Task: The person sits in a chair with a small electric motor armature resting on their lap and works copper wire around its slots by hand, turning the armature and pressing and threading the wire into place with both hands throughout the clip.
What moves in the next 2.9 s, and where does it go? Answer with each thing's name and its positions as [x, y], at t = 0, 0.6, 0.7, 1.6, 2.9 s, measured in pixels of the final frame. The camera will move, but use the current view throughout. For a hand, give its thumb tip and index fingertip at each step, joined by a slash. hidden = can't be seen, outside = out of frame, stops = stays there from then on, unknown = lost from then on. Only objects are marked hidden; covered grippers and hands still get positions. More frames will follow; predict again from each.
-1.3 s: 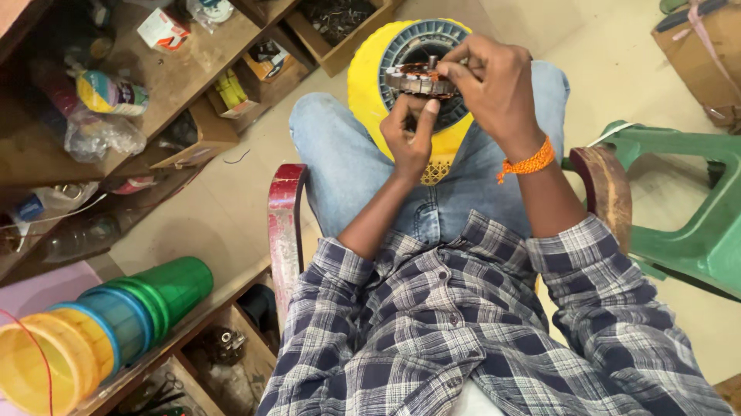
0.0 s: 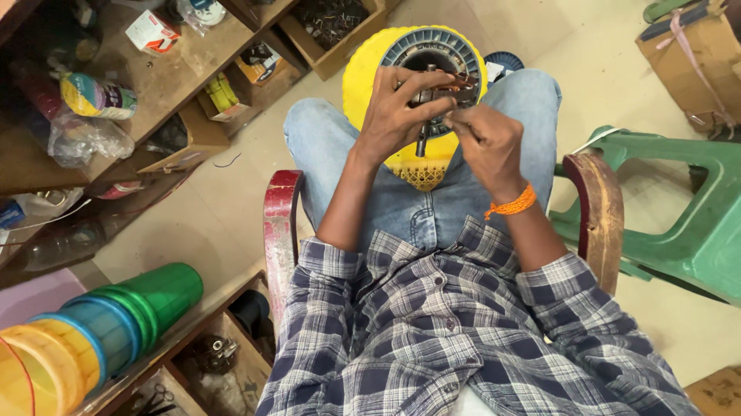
copper-wound motor armature: [438, 88] [424, 84] [424, 84] [436, 74] [429, 60]
left hand: [436, 108]/[450, 102] [433, 114]/[427, 115] [425, 108]/[420, 110] [437, 97]/[430, 95] [434, 348]/[454, 303]
right hand: [449, 120]/[453, 117] [455, 126]/[464, 121] [452, 107]/[459, 104] [468, 54]/[465, 48] [461, 37]/[466, 34]

